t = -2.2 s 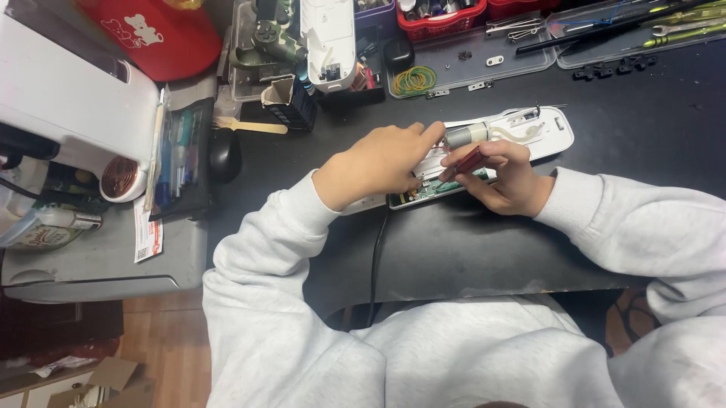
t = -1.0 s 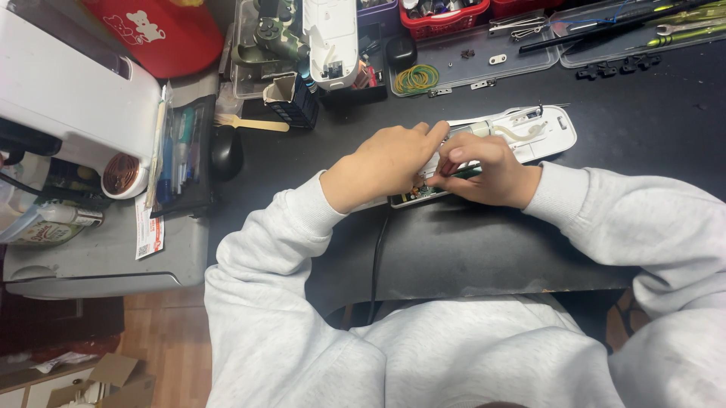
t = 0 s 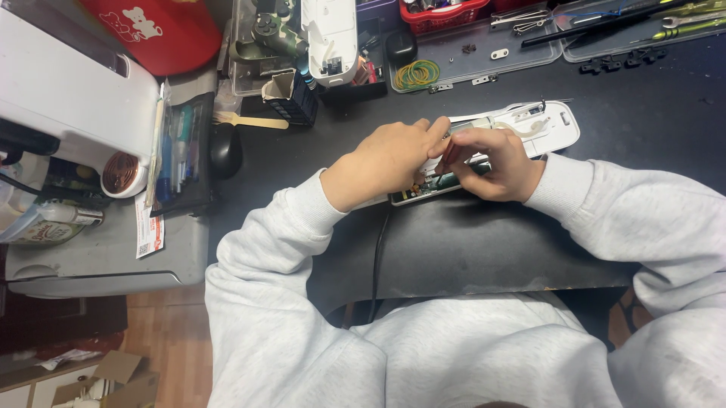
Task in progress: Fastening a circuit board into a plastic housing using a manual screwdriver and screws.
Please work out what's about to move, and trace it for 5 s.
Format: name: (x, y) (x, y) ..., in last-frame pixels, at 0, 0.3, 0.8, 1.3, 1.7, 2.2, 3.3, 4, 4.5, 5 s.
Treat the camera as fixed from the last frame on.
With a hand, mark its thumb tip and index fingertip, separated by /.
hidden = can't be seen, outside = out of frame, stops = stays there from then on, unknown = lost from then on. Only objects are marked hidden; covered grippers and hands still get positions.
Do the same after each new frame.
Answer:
red-handled screwdriver: (448, 155) (448, 153) (449, 154) (451, 159) (448, 166) (447, 165) (443, 159) (448, 158) (449, 147) (464, 11)
left hand: (419, 179)/(433, 142) (417, 178)/(435, 138) (416, 177)/(436, 136) (418, 178)/(435, 138) (419, 177)/(436, 138) (417, 178)/(433, 138) (422, 178)/(429, 144) (418, 179)/(438, 136) (421, 176)/(436, 139) (407, 200)/(398, 144)
right hand: (441, 166)/(449, 140) (442, 163)/(447, 137) (441, 169)/(454, 138) (443, 166)/(446, 144) (442, 178)/(449, 156) (440, 175)/(448, 152) (441, 166)/(433, 152) (441, 168)/(441, 150) (442, 156)/(446, 130) (463, 24)/(477, 22)

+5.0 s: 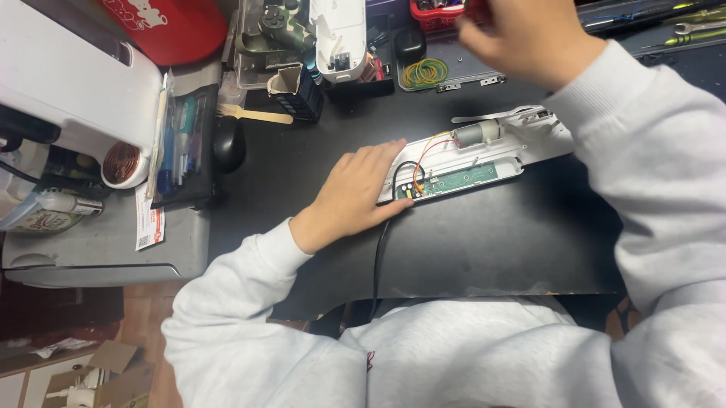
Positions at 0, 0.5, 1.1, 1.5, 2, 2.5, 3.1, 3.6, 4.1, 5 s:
red-handled screwdriver: (476, 10) (459, 47) (440, 89) (462, 161) (470, 149) (477, 108) (493, 110) (493, 115) (495, 108) (498, 110)
left hand: (412, 201)/(405, 144) (416, 199)/(413, 152) (418, 185)/(414, 147) (447, 180)/(434, 171) (447, 170)/(440, 166) (441, 163)/(437, 165) stops
right hand: (475, 24)/(489, 22) (468, 54)/(468, 46) (437, 96)/(447, 98) (458, 173)/(465, 171) (462, 164)/(463, 158) (470, 122)/(465, 112) (493, 127)/(497, 92) (495, 133)/(499, 97) (482, 142)/(504, 84) (464, 151)/(504, 85)

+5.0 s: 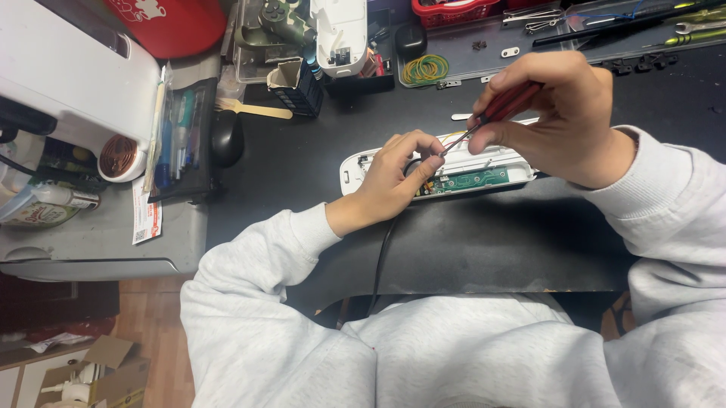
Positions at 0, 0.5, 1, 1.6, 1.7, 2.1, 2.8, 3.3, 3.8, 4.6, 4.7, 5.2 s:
red-handled screwdriver: (501, 107) (509, 103) (456, 130) (445, 145) (444, 145) (444, 150) (444, 153) (441, 147) (441, 151) (439, 156) (437, 164) (441, 163)
left hand: (439, 159)/(441, 158) (439, 158)/(442, 150) (429, 152)/(429, 147) (426, 150)/(426, 146) (427, 149)/(427, 146) (428, 150)/(426, 150) (425, 152)/(425, 151) (426, 150)/(426, 148) (411, 124)/(420, 146) (402, 113)/(416, 138) stops
right hand: (466, 148)/(508, 81) (468, 140)/(514, 76) (436, 157)/(434, 112) (427, 167)/(422, 139) (427, 168)/(422, 140) (429, 170)/(427, 148) (430, 171)/(425, 151) (435, 157)/(424, 143) (439, 156)/(421, 145) (439, 162)/(416, 153) (439, 169)/(417, 165) (439, 166)/(422, 164)

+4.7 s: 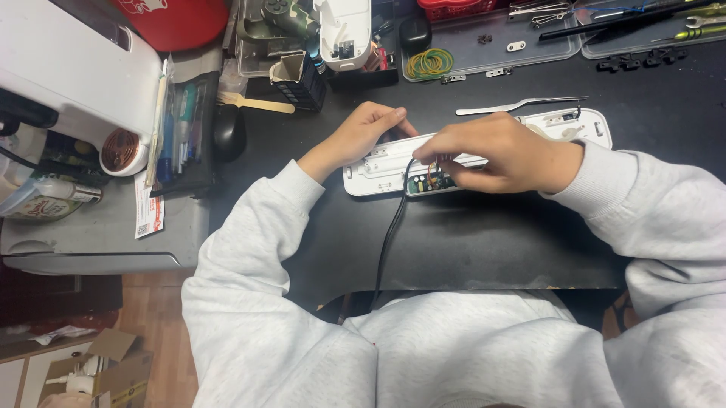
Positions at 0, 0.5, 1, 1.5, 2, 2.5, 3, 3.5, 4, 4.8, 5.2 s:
red-handled screwdriver: (440, 159) (444, 158) (444, 148) (445, 155) (449, 156) (446, 170) (459, 167) (450, 149) (453, 150) (457, 155) (454, 149)
right hand: (442, 163)/(421, 160) (443, 161)/(425, 158) (448, 153)/(435, 136) (439, 161)/(436, 142) (438, 167)/(439, 148) (437, 172)/(436, 161) (439, 180)/(460, 154) (445, 157)/(445, 131) (438, 161)/(446, 131) (447, 161)/(454, 141) (445, 156)/(452, 135)

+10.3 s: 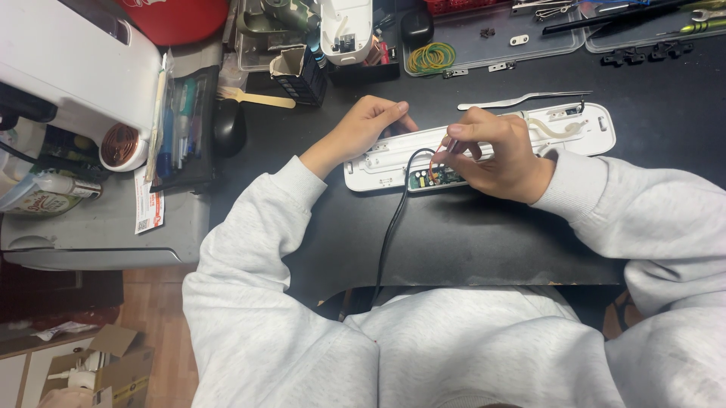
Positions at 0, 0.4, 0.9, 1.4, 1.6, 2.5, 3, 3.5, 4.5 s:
red-handled screwdriver: (454, 144) (457, 137) (485, 123) (515, 109) (527, 103) (477, 106) (475, 106) (474, 107) (482, 104)
left hand: (408, 103)/(421, 131) (406, 101)/(418, 129) (352, 103)/(375, 125) (389, 169)/(395, 152) stops
right hand: (437, 151)/(448, 131) (442, 142)/(453, 118) (427, 167)/(425, 160) (423, 205)/(399, 208) (458, 155)/(446, 152) (469, 113)/(468, 118) (471, 114)/(460, 119) (475, 112)/(470, 112) (487, 111)/(482, 115)

